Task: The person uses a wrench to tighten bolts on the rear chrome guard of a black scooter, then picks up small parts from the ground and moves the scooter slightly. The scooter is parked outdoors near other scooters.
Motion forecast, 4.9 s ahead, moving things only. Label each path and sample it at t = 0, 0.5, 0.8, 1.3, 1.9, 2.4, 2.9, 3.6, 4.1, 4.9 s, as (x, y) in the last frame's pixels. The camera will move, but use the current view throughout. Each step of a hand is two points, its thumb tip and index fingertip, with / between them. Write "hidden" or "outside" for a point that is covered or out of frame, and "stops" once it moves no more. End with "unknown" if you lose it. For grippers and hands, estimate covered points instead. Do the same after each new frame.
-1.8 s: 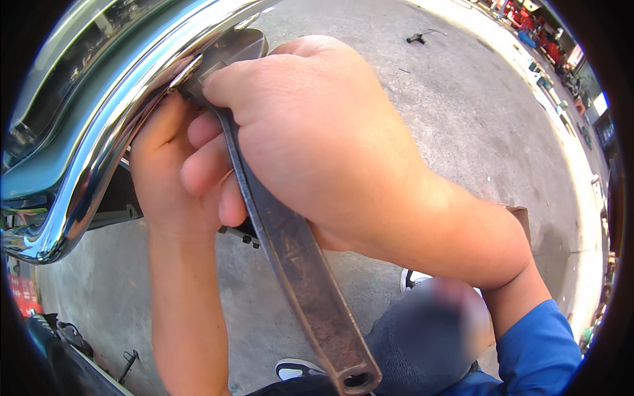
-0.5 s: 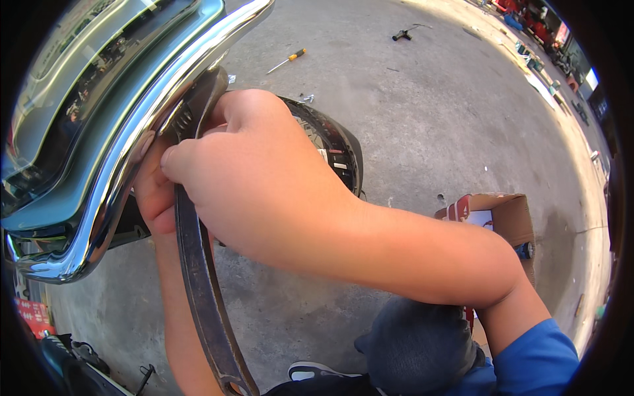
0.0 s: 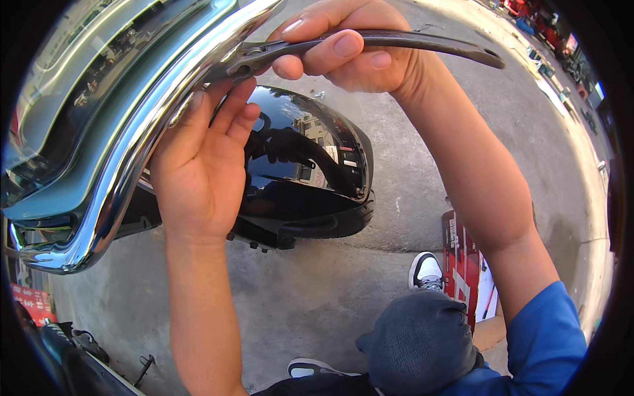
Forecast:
dark steel adjustable wrench: (342, 42) (343, 156) (269, 214) (281, 208) (274, 213) (332, 150) (342, 133) (218, 225) (224, 223) (265, 222)
left hand: (190, 96)/(206, 68) (191, 100)/(208, 66) (185, 114)/(211, 96) (184, 114)/(210, 92) (174, 121)/(199, 95) (183, 111)/(195, 77) (189, 103)/(201, 72) (174, 134)/(189, 122) (179, 109)/(197, 92) (184, 116)/(203, 92)
right hand: (280, 28)/(263, 66) (280, 104)/(268, 116) (214, 124)/(220, 131) (217, 117)/(221, 111) (211, 107)/(225, 138) (258, 88)/(252, 113) (268, 95)/(284, 124) (202, 116)/(224, 127) (204, 95)/(201, 126) (223, 117)/(223, 157)

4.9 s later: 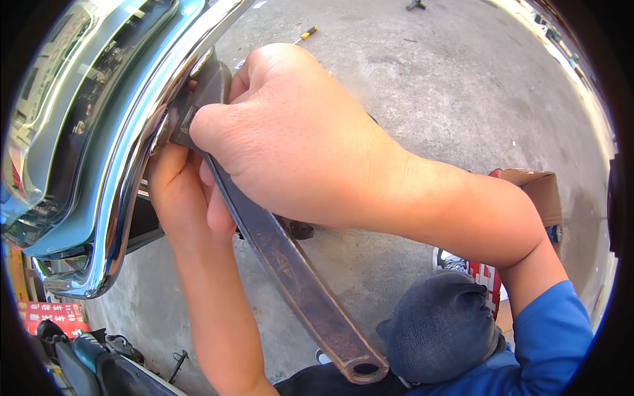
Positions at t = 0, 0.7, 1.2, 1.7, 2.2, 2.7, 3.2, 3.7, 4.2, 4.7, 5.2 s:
dark steel adjustable wrench: (260, 228) (324, 46) (256, 231) (209, 234) (248, 213) (330, 19) (316, 202) (223, 236) (301, 166) (329, 71) (243, 233)
left hand: (178, 125)/(192, 97) (180, 107)/(186, 79) (167, 116)/(189, 88) (165, 133)/(190, 108) (169, 131)/(190, 102) (171, 108)/(181, 81) (175, 122)/(187, 94) (174, 135)/(192, 117) (179, 110)/(196, 80) (177, 111)/(184, 81) (168, 126)/(186, 100)
right hand: (201, 128)/(210, 167) (258, 51)/(272, 69) (222, 128)/(219, 161) (198, 131)/(207, 144) (206, 130)/(222, 136) (243, 23)/(253, 47) (244, 125)/(240, 159) (198, 152)/(215, 141) (217, 111)/(232, 122) (257, 74)/(260, 95) (203, 130)/(213, 132)

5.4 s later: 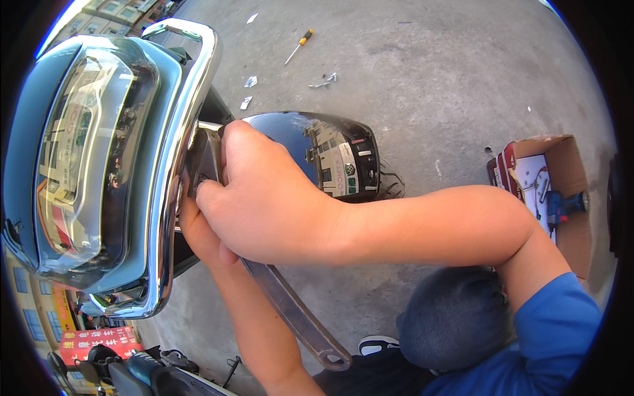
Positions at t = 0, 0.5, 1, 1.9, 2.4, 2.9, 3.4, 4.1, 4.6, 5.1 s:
dark steel adjustable wrench: (252, 259) (242, 253) (234, 258) (316, 91) (245, 53) (255, 68) (310, 197) (306, 144) (249, 78) (305, 176)
left hand: (187, 175)/(197, 148) (185, 179)/(193, 156) (187, 183)/(195, 161) (193, 178)/(190, 149) (194, 164)/(190, 144) (206, 151)/(204, 129) (189, 181)/(202, 151) (190, 178)/(196, 150) (209, 156)/(206, 130) (200, 170)/(196, 141)
right hand: (210, 189)/(222, 182) (209, 181)/(218, 183) (197, 181)/(215, 188) (273, 121)/(241, 114) (246, 33)/(233, 52) (263, 38)/(254, 56) (253, 224)/(275, 163) (253, 156)/(264, 112) (262, 40)/(247, 53) (260, 203)/(273, 144)

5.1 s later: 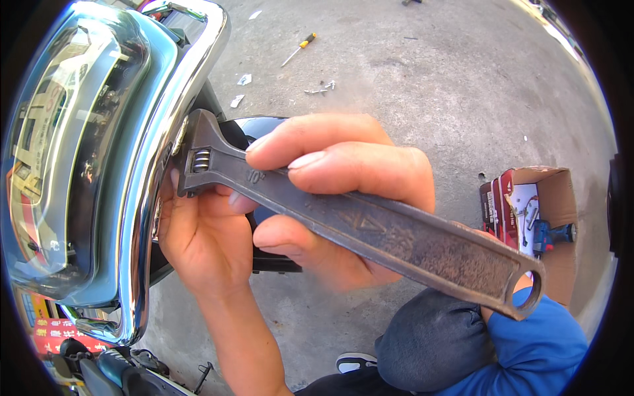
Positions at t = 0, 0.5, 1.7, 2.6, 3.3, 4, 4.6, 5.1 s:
dark steel adjustable wrench: (332, 214) (296, 259) (277, 273) (344, 168) (279, 270) (236, 60) (334, 220) (334, 162)
left hand: (182, 174)/(181, 139) (180, 186)/(184, 154) (170, 183)/(184, 152) (171, 182)/(180, 141) (168, 186)/(184, 160) (180, 164)/(182, 134) (181, 181)/(180, 149) (170, 179)/(176, 156)
right hand: (263, 239)/(296, 165) (255, 278)/(294, 244) (231, 261)/(248, 227) (292, 209)/(330, 125) (230, 264)/(246, 231) (257, 21)/(238, 34) (269, 255)/(302, 184) (258, 191)/(286, 123)

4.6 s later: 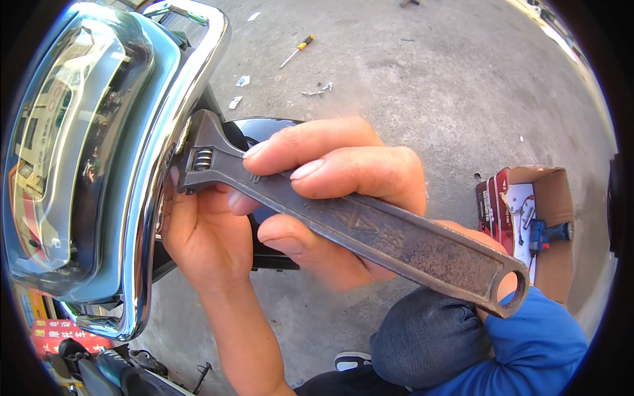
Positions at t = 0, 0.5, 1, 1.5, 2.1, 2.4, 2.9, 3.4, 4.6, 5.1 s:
dark steel adjustable wrench: (327, 212) (327, 159) (236, 73) (321, 199) (258, 279) (300, 248) (266, 270) (246, 56) (257, 283) (243, 286)
left hand: (183, 180)/(182, 149) (172, 178)/(178, 156) (179, 166)/(183, 139) (181, 174)/(184, 146) (170, 182)/(181, 156) (176, 183)/(187, 155) (171, 188)/(183, 160) (169, 170)/(175, 144) (177, 177)/(183, 154) (165, 178)/(167, 157)
right hand: (267, 245)/(298, 179) (258, 186)/(284, 124) (256, 37)/(245, 51) (257, 235)/(291, 163) (234, 278)/(251, 278) (259, 266)/(298, 235) (230, 267)/(255, 246) (261, 27)/(236, 40) (238, 279)/(260, 286) (235, 280)/(247, 300)

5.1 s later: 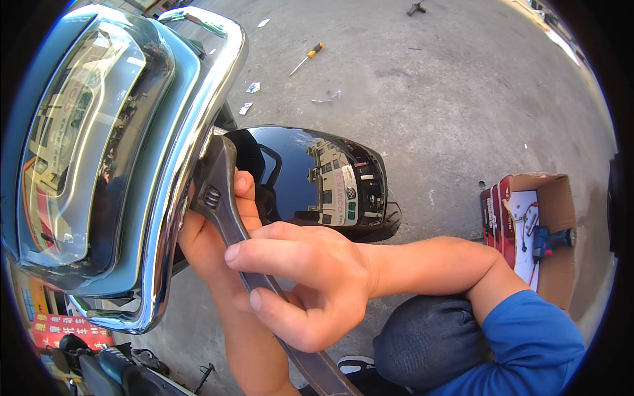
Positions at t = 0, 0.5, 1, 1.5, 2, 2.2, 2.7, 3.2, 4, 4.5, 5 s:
dark steel adjustable wrench: (258, 282) (228, 278) (292, 264) (268, 267) (273, 262) (313, 213) (308, 95) (297, 70) (385, 115) (401, 345) (384, 364)
left hand: (184, 181)/(187, 161) (168, 188)/(183, 163) (190, 185)/(204, 154) (175, 194)/(181, 155) (182, 191)/(191, 154) (196, 193)/(202, 161) (185, 189)/(189, 158) (188, 173)/(190, 153) (217, 215)/(218, 194) (140, 317)/(108, 300) (266, 139)/(261, 58)
right hand: (249, 278)/(262, 295) (237, 292)/(240, 307) (250, 276)/(275, 262) (241, 264)/(254, 255) (247, 262)/(265, 246) (274, 220)/(297, 201) (316, 48)/(308, 58) (301, 37)/(298, 51) (412, 57)/(420, 63) (347, 368)/(375, 336) outside/(361, 378)

